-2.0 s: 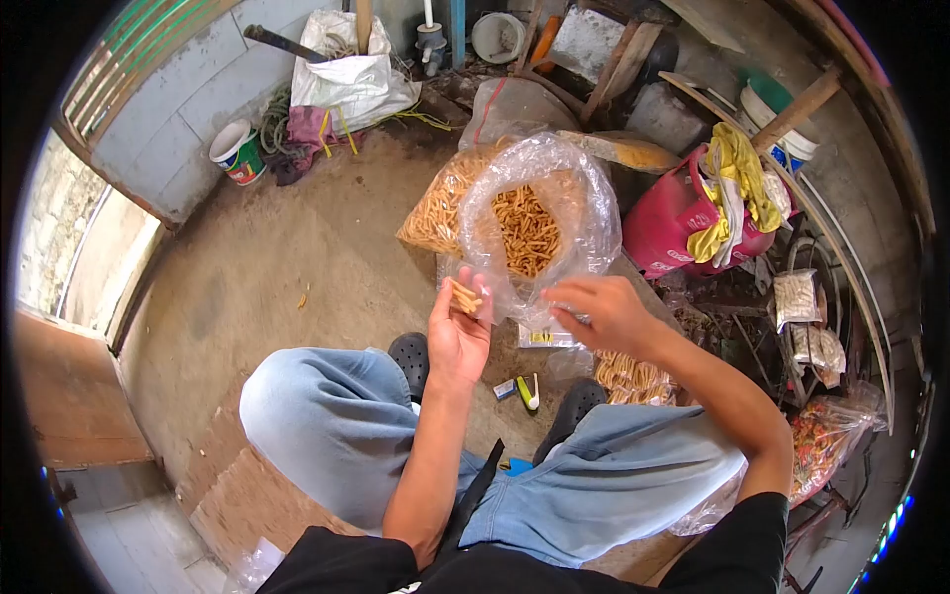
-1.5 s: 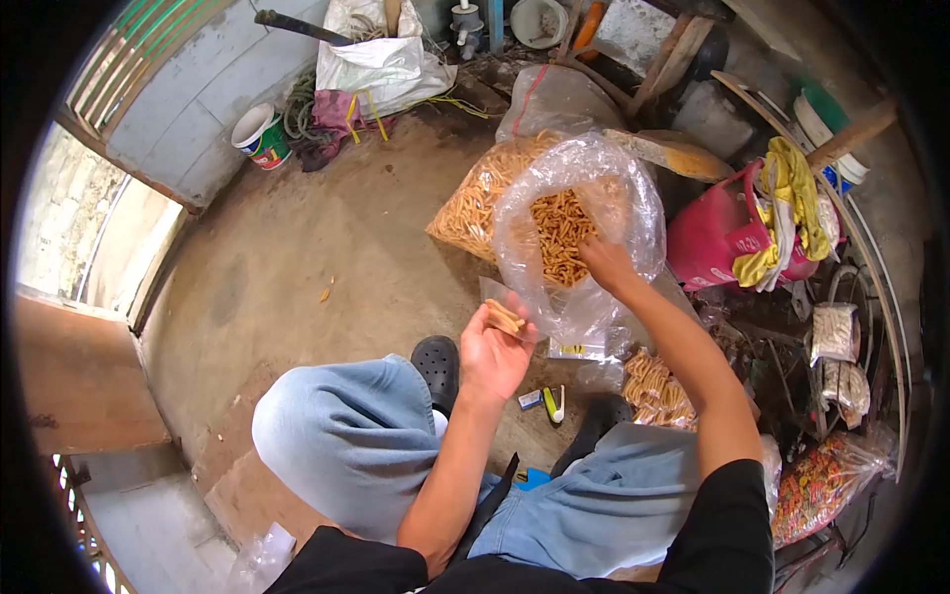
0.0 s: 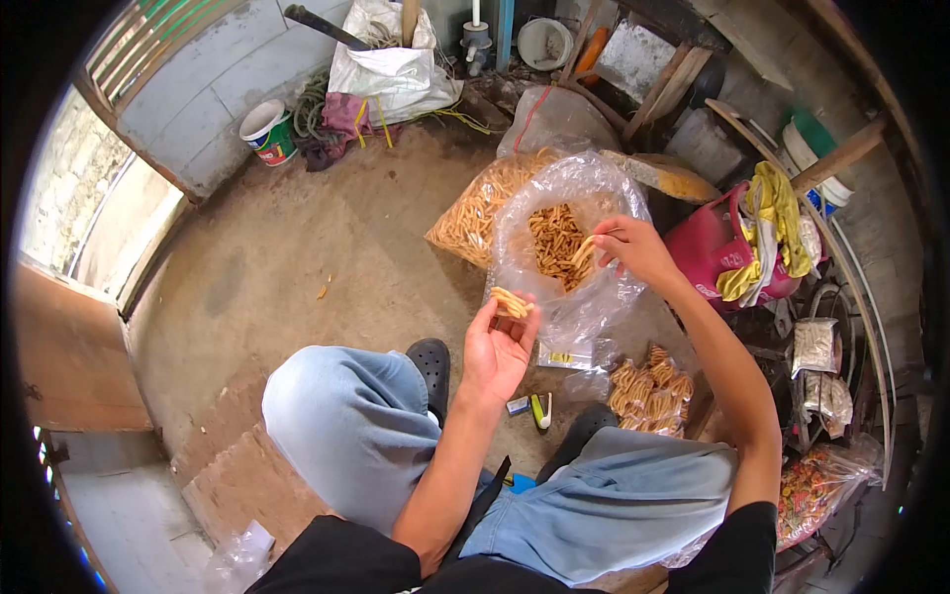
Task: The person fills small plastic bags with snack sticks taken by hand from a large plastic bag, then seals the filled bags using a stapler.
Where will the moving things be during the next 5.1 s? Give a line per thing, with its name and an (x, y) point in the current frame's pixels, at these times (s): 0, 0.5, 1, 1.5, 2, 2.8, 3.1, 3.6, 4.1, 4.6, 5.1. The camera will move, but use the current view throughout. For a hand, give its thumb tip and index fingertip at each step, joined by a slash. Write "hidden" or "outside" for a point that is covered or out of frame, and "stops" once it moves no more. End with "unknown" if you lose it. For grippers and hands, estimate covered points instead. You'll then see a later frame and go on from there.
small clear bag of snack sticks: (511, 303) (528, 315) (553, 328) (552, 314) (533, 313) (502, 299) (508, 295) (509, 299) stops
yellow snack stick: (583, 249) (592, 317) (559, 327) hidden hidden hidden hidden hidden hidden hidden hidden
left hand: (494, 301)/(507, 294) (508, 312)/(523, 304) (529, 322)/(551, 317) (526, 315)/(533, 291) (511, 305)/(520, 289) (485, 289)/(498, 285) (492, 285)/(506, 282) (492, 289)/(507, 284) (491, 294)/(504, 288) stops
right hand: (598, 241)/(596, 239) (622, 322)/(623, 304) (606, 358)/(590, 352) (613, 340)/(587, 325) (611, 345)/(593, 331) (579, 268)/(577, 263) (581, 253)/(581, 248) (584, 241)/(585, 239) (594, 247)/(592, 250) (598, 253)/(602, 244) (611, 248)/(609, 236)

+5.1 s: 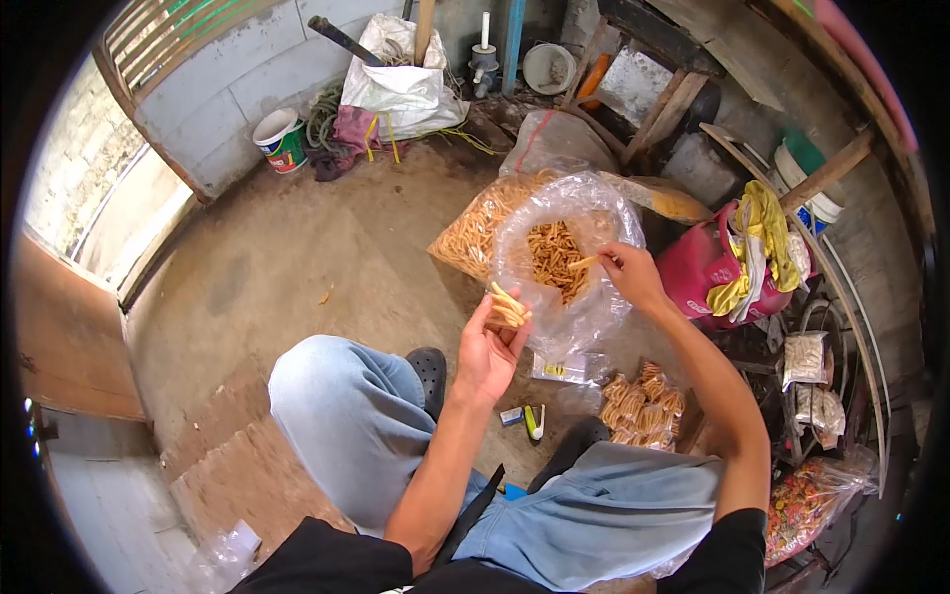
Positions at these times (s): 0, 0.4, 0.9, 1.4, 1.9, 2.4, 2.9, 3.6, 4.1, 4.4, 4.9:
small clear bag of snack sticks: (508, 307) (516, 307) (544, 316) (546, 322) (547, 322) (556, 329) (544, 339) (529, 334) (527, 330) (528, 331) (550, 344)
yellow snack stick: (582, 263) (609, 308) (578, 310) (550, 310) hidden hidden hidden hidden hidden hidden hidden
yellow snack stick: hidden hidden hidden hidden hidden hidden hidden hidden (568, 279) (608, 290) (576, 327)
left hand: (487, 297)/(507, 291) (489, 299)/(509, 290) (516, 308)/(535, 291) (524, 315)/(539, 295) (525, 317)/(538, 296) (537, 324)/(551, 304) (529, 327)/(541, 325) (508, 305)/(526, 319) (499, 301)/(519, 308) (494, 304)/(517, 309) (523, 315)/(544, 318)
right hand: (604, 260)/(602, 249) (641, 309)/(641, 301) (610, 327)/(615, 315) (593, 332)/(582, 322) (592, 322)/(605, 302) (583, 339)/(578, 327) (579, 357)/(563, 338) (551, 295)/(551, 291) (584, 280)/(583, 277) (634, 290)/(633, 288) (609, 332)/(608, 325)

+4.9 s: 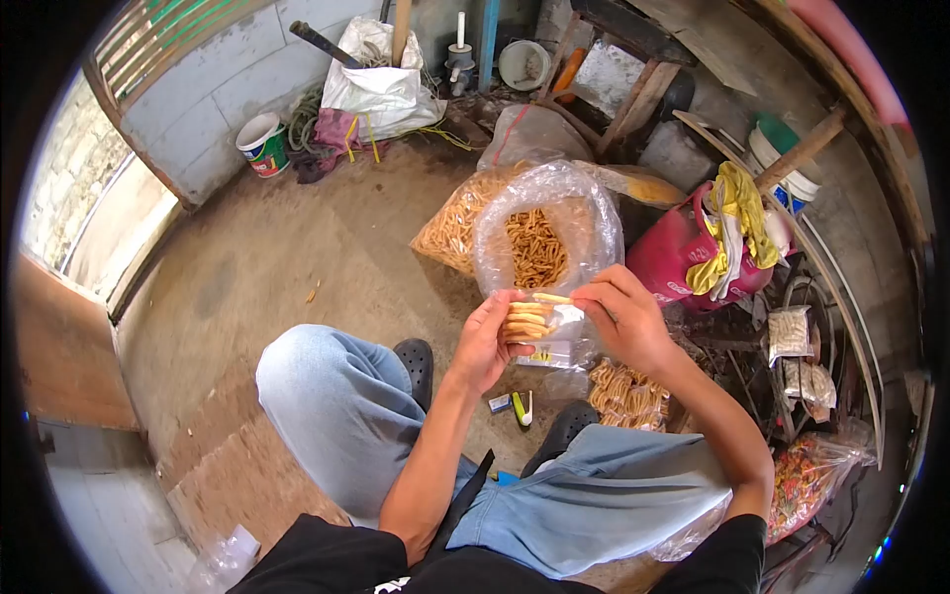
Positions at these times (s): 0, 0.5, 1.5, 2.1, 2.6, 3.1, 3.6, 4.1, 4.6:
small clear bag of snack sticks: (530, 319) (528, 318) (481, 297) (479, 294) (483, 295) (505, 313) (514, 318) (518, 315) (508, 313)
yellow snack stick: hidden hidden hidden hidden (541, 248) (564, 300) (543, 299) hidden hidden
left hand: (501, 293)/(522, 295) (520, 311)/(522, 295) (454, 275)/(468, 280) (452, 274)/(467, 280) (453, 275)/(472, 277) (472, 286)/(495, 291) (475, 288)/(500, 290) (513, 311)/(514, 287) (502, 299)/(510, 287)
right hand: (584, 302)/(583, 295) (563, 296)/(566, 290) (578, 270)/(571, 266) (550, 283)/(548, 280) (555, 237)/(551, 241) (600, 283)/(587, 282) (573, 297)/(569, 296) (549, 304)/(549, 297) (545, 309)/(531, 296)

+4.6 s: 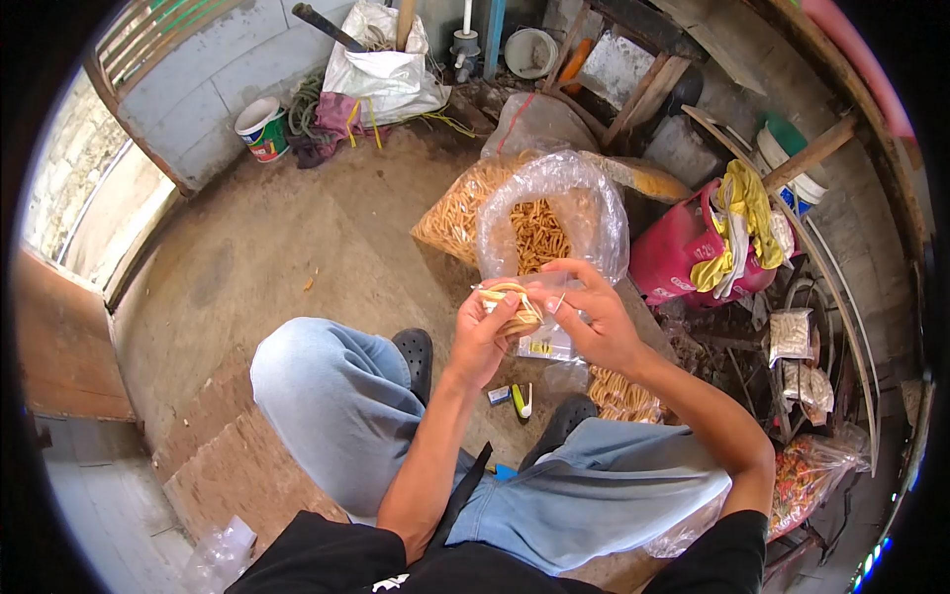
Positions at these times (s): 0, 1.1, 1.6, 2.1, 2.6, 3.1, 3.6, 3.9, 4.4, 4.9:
small clear bag of snack sticks: (515, 307) (492, 287) (506, 295) (521, 312) (527, 319) (536, 319) (534, 313) (534, 307) (552, 325) (548, 331)
yellow snack stick: hidden hidden (588, 239) (583, 294) (550, 298) (538, 296) hidden hidden hidden hidden
left hand: (510, 293)/(517, 281) (483, 280)/(492, 262) (473, 273)/(504, 267) (485, 283)/(515, 282) (492, 287)/(525, 289) (506, 293)/(529, 287) (502, 292)/(524, 283) (499, 291)/(519, 274) (543, 324)/(548, 296) (554, 340)/(551, 314)
right hand: (554, 305)/(539, 291) (543, 284)/(543, 281) (606, 241)/(606, 237) (614, 302)/(610, 288) (580, 312)/(583, 300) (562, 309)/(557, 292) (574, 307)/(555, 291) (560, 316)/(555, 297) (574, 307)/(568, 294) (565, 314)/(564, 294)

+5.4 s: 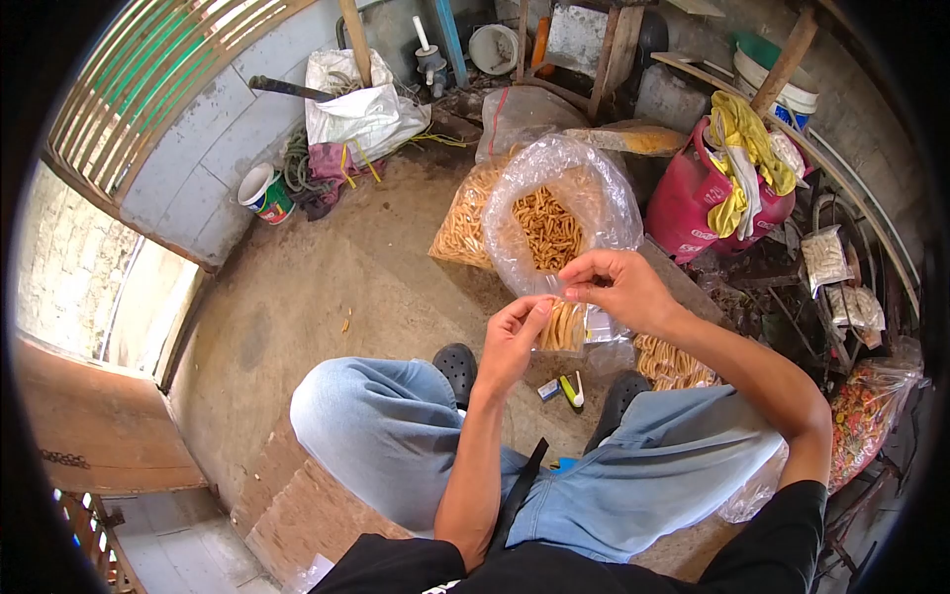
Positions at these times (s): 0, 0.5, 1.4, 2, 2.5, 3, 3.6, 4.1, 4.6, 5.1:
small clear bag of snack sticks: (561, 322) (561, 325) (554, 337) (531, 311) (536, 307) (561, 339) (565, 360) (562, 352) (556, 349) (552, 348)
yellow snack stick: hidden hidden hidden hidden hidden (565, 276) (563, 338) (566, 333) hidden hidden
left hand: (546, 305)/(559, 300) (542, 303)/(553, 301) (567, 323)/(570, 327) (511, 282)/(535, 293) (547, 312)/(545, 282) (572, 361)/(582, 320) (574, 390)/(590, 343) (571, 378)/(586, 341) (568, 360)/(582, 321) (552, 325)/(571, 315)
right hand: (570, 292)/(566, 279) (565, 291)/(561, 278) (584, 281)/(587, 289) (566, 249)/(560, 246) (564, 245)/(563, 239) (580, 259)/(578, 255) (571, 319)/(567, 314) (577, 315)/(577, 314) (566, 325)/(562, 325) (566, 330)/(562, 326)

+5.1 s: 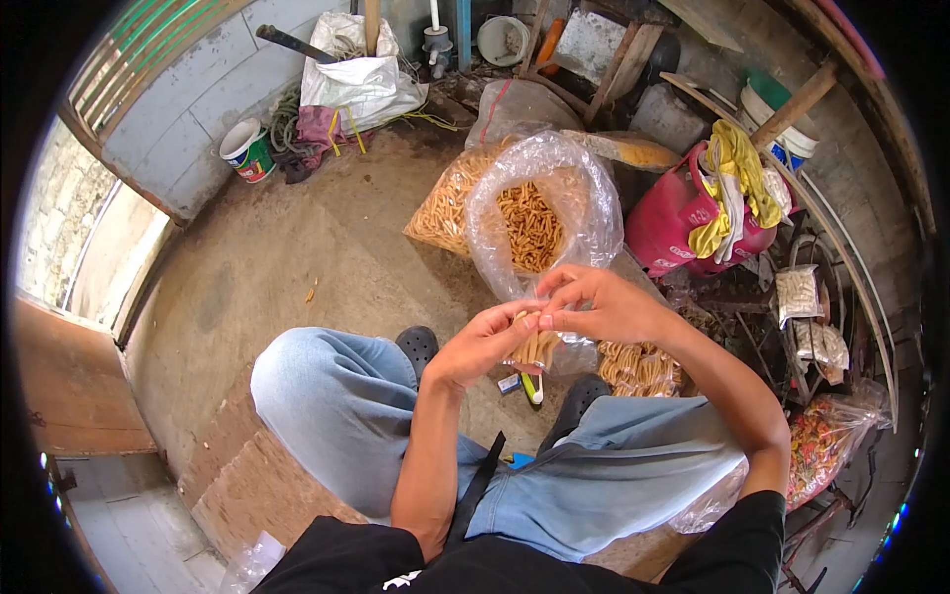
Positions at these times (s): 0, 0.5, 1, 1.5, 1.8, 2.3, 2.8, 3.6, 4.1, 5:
small clear bag of snack sticks: (531, 340) (532, 320) (520, 309) (517, 305) (523, 304) (549, 336) stops
left hand: (534, 317)/(553, 310) (523, 295)/(545, 290) (513, 284)/(523, 284) (497, 274)/(509, 276) (502, 274)/(514, 274) (541, 310)/(545, 307) (546, 304)/(554, 309) (555, 314)/(557, 313) stops
right hand: (549, 324)/(545, 319) (549, 296)/(549, 292) (535, 284)/(537, 268) (529, 282)/(523, 280) (537, 283)/(534, 278) (565, 318)/(567, 308) (571, 317)/(573, 308) (566, 325)/(570, 315) stops

